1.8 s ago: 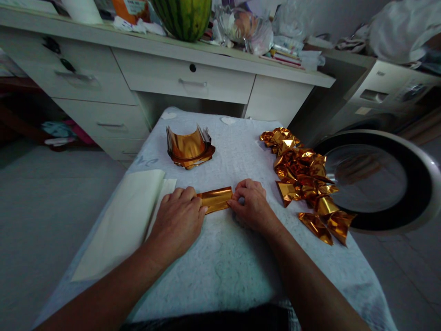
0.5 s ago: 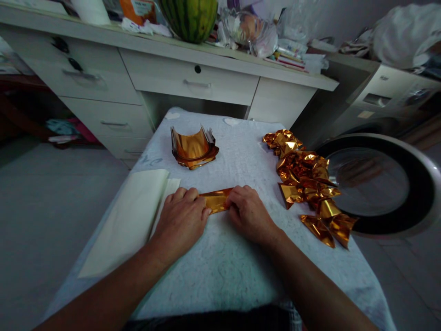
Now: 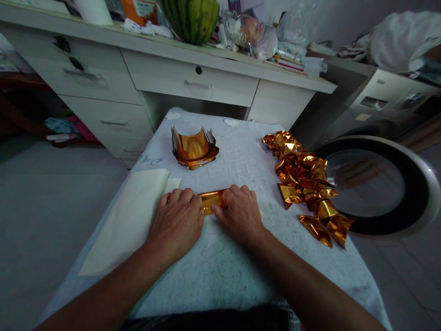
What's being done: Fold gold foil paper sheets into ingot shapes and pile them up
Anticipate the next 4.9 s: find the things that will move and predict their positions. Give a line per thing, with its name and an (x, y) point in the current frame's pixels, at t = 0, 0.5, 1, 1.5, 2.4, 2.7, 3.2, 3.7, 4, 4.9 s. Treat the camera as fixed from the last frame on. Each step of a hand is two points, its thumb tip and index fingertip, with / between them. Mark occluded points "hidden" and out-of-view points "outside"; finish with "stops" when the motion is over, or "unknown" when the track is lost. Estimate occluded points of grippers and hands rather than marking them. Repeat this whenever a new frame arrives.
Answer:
gold foil paper sheet with white back: (213, 201) (214, 200) (215, 201) (217, 200) (221, 198) (220, 199) (222, 200) (222, 197) (222, 206) (225, 198)
left hand: (200, 208)/(198, 211) (202, 210)/(204, 212) (198, 222)/(204, 224) (194, 226)/(205, 223) (212, 213)/(215, 211) (214, 212)/(217, 210) (212, 209)/(218, 197) (213, 200)/(209, 174) (216, 195)/(210, 179) (224, 208)/(230, 198)
right hand: (213, 206)/(223, 203) (208, 208)/(223, 202) (215, 206)/(225, 201) (234, 203)/(241, 193) (237, 207)/(234, 204) (232, 206)/(230, 200) (233, 205)/(233, 199) (236, 198)/(236, 197) (239, 196)/(239, 198) (233, 196)/(231, 194)

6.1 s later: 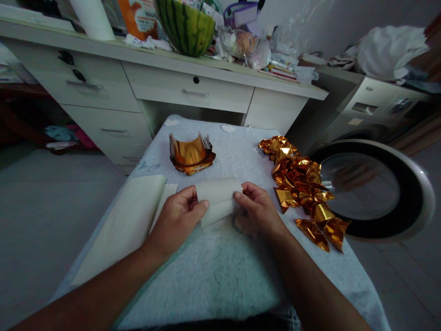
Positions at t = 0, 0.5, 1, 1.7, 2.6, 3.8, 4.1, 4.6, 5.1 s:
gold foil paper sheet with white back: (218, 200) (221, 204) (222, 212) (228, 211) (224, 213) (217, 207) stops
left hand: (213, 203)/(213, 197) (205, 198)/(201, 186) (206, 210)/(211, 208) (216, 219)/(224, 216) (216, 220)/(223, 216) (209, 219)/(213, 195) (206, 215)/(213, 196) (206, 214)/(204, 195) (205, 214)/(205, 194)
right hand: (236, 192)/(236, 195) (236, 195)/(236, 199) (236, 203)/(234, 195) (238, 229)/(237, 209) (238, 224)/(226, 215) (227, 209)/(229, 211) stops

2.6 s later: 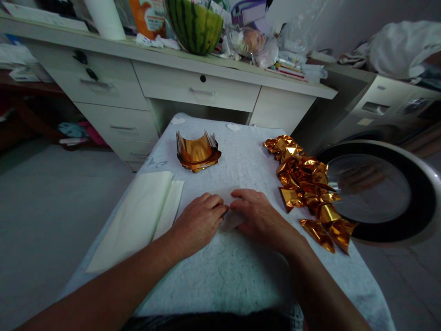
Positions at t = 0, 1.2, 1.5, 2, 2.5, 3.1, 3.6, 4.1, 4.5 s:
gold foil paper sheet with white back: (229, 211) (222, 205) stops
left hand: (222, 217)/(228, 214) (215, 215)/(219, 192) (211, 211)/(219, 194) (211, 211)/(210, 192) (211, 211)/(211, 192) (211, 211)/(210, 190) (210, 209)/(217, 191) (211, 208)/(217, 189) (211, 206)/(216, 189)
right hand: (243, 222)/(231, 213) (232, 206)/(235, 209) stops

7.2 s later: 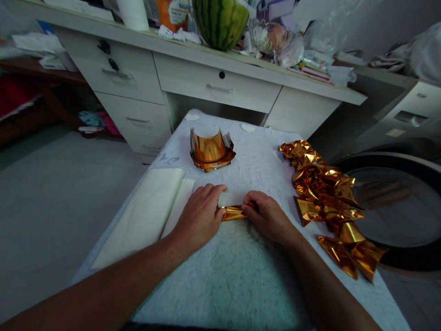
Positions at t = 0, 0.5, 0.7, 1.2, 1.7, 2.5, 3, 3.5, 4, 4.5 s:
left hand: (221, 208)/(228, 192) (221, 208)/(227, 192) (221, 208)/(228, 192) (220, 208)/(225, 200) (226, 215)/(229, 217) (221, 234)/(236, 216) (225, 233)/(236, 214) (221, 236)/(231, 216) (229, 239)/(231, 218) (223, 244)/(224, 222)
right hand: (244, 206)/(247, 211) (244, 206)/(247, 211) (244, 207)/(247, 211) (244, 206)/(247, 210) (251, 205)/(248, 200) (254, 207)/(252, 202) (248, 212)/(240, 214) (239, 213)/(234, 217) (239, 217)/(232, 216) (232, 243)/(224, 217)

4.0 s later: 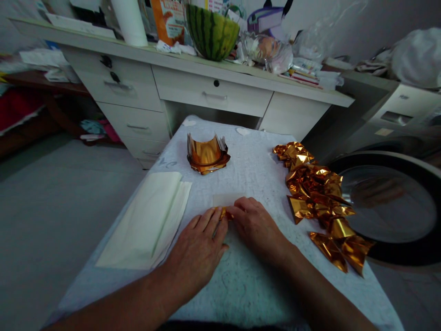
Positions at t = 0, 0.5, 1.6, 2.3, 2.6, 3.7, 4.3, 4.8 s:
gold foil paper sheet with white back: (227, 207) (229, 207) (232, 207) (236, 206) (236, 205) (229, 203) (229, 207) (228, 207)
left hand: (224, 238)/(227, 217) (219, 242)/(220, 221) (216, 242)/(219, 224) (234, 244)/(235, 223) (232, 244)/(240, 219) (236, 254)/(238, 216) (229, 250)/(228, 221) (228, 252)/(227, 220)
right hand: (234, 216)/(228, 216) (227, 241)/(220, 216) (256, 251)/(249, 221) (251, 211)/(251, 211) (250, 211)/(250, 211) (241, 210)/(236, 212) (240, 211)/(238, 207) (239, 207)/(238, 209)

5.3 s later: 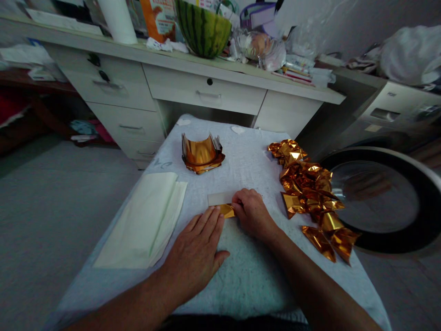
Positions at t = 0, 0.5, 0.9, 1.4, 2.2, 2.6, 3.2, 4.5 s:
left hand: (223, 248)/(223, 217) (225, 250)/(226, 220) (225, 250)/(225, 219) (218, 248)/(218, 221) (216, 250)/(217, 223) (222, 236)/(222, 223) (217, 211)/(222, 212) (217, 210)/(227, 201)
right hand: (235, 205)/(234, 207) (236, 204)/(234, 205) (232, 204)/(229, 207) (220, 215)/(229, 208) (247, 211)/(239, 193) (245, 211)/(243, 207) (240, 215)/(236, 208) (234, 215)/(230, 219)

